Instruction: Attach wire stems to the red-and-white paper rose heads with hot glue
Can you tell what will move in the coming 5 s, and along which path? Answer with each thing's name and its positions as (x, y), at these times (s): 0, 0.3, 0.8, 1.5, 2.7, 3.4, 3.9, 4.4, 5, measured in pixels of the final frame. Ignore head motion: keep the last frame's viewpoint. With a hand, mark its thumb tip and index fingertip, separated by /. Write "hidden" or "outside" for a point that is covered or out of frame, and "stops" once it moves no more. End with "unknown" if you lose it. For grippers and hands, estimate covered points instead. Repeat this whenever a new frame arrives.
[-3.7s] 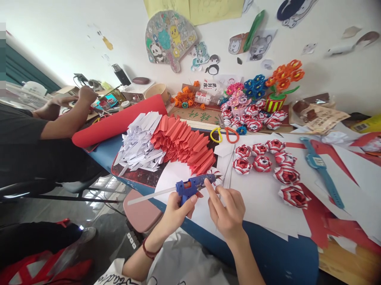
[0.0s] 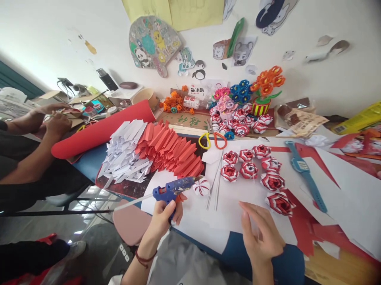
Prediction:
blue hot glue gun: (173, 189) (179, 184) (186, 185) (199, 172) (190, 174) (197, 184) (191, 192) (191, 190) (192, 179)
small blue paper flower: (229, 135) (229, 135) (229, 135) (229, 135) (229, 135) (207, 118) (193, 107) (183, 121) (183, 121)
left hand: (174, 199)/(184, 200) (178, 193)/(190, 195) (187, 194)/(195, 196) (202, 182)/(209, 189) (193, 187)/(203, 186) (194, 199)/(207, 193) (181, 208)/(202, 204) (182, 206)/(202, 203) (196, 191)/(204, 184)
right hand: (245, 212)/(243, 206) (250, 217)/(249, 211) (259, 219)/(261, 206) (267, 212)/(274, 204) (256, 208)/(238, 191) (224, 134)/(228, 130) (184, 106)/(188, 108) (206, 108)/(212, 97) unknown

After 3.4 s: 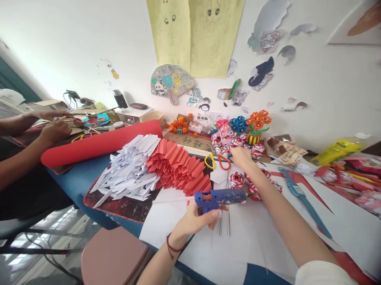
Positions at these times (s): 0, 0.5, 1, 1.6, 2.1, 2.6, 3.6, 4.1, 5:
blue hot glue gun: (215, 199) (211, 206) (210, 205) (210, 194) (208, 191) (203, 191) (209, 206) (215, 206) (217, 205)
small blue paper flower: (213, 141) (200, 131) (188, 142) stops
red-and-white paper rose head: (215, 207) (215, 207) (215, 207) (215, 207) (215, 207) (215, 207) (237, 211) (241, 212) (242, 213)
left hand: (218, 213)/(225, 210) (206, 222)/(221, 221) (207, 220)/(221, 221) (217, 205)/(220, 201) (217, 201)/(218, 197) (214, 201)/(215, 197) (216, 216)/(208, 222) (219, 217)/(209, 225) (223, 215)/(207, 235)
right hand: (228, 156)/(231, 154) (196, 128)/(199, 130) (216, 132)/(219, 124) unknown

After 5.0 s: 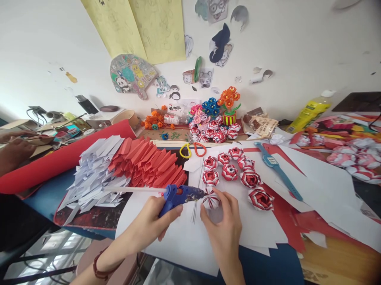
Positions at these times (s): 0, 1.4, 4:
blue hot glue gun: (179, 196) (180, 195) (185, 182)
left hand: (183, 206)/(166, 229) (184, 204)/(180, 216) (188, 192)/(193, 194)

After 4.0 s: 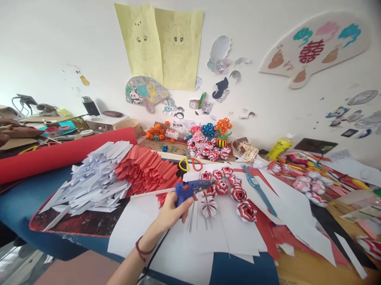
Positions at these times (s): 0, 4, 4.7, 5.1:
blue hot glue gun: (189, 189) (181, 189) (181, 192) (181, 194)
thin wire stem: (226, 234) hidden (238, 222) (244, 224)

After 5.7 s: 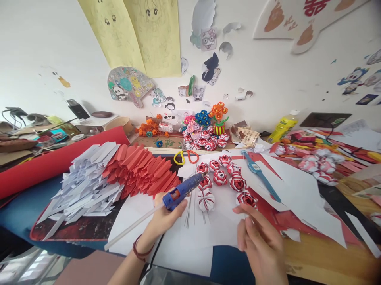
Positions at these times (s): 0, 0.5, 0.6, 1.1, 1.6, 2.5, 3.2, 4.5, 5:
blue hot glue gun: (180, 192) (178, 189) (180, 191) (179, 199) (179, 195) (178, 192) (179, 194) (178, 199) (175, 200)
thin wire stem: (257, 230) (259, 240) (256, 239) (252, 245) (259, 241) (263, 235) (263, 235) (263, 233) (244, 255)
left hand: (186, 200)/(187, 200) (184, 196)/(187, 195) (186, 198)/(186, 199) (182, 207)/(172, 227) (182, 203)/(176, 218) (179, 197)/(176, 213) (181, 200)/(179, 215) (183, 208)/(185, 210) (180, 208)/(180, 211)
right hand: (248, 217)/(242, 204) (241, 214)/(240, 207) (241, 212)/(238, 206) (230, 209)/(231, 210) (233, 208)/(232, 211) (235, 206)/(233, 208) (235, 206)/(233, 207) (239, 210)/(239, 210) (226, 218)/(230, 218)

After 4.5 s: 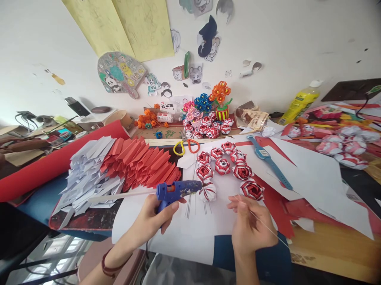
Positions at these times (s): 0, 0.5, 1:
thin wire stem: (267, 227) (245, 249) (224, 200)
right hand: (240, 202)/(241, 201) (227, 210)/(230, 211) (237, 228)/(225, 218)

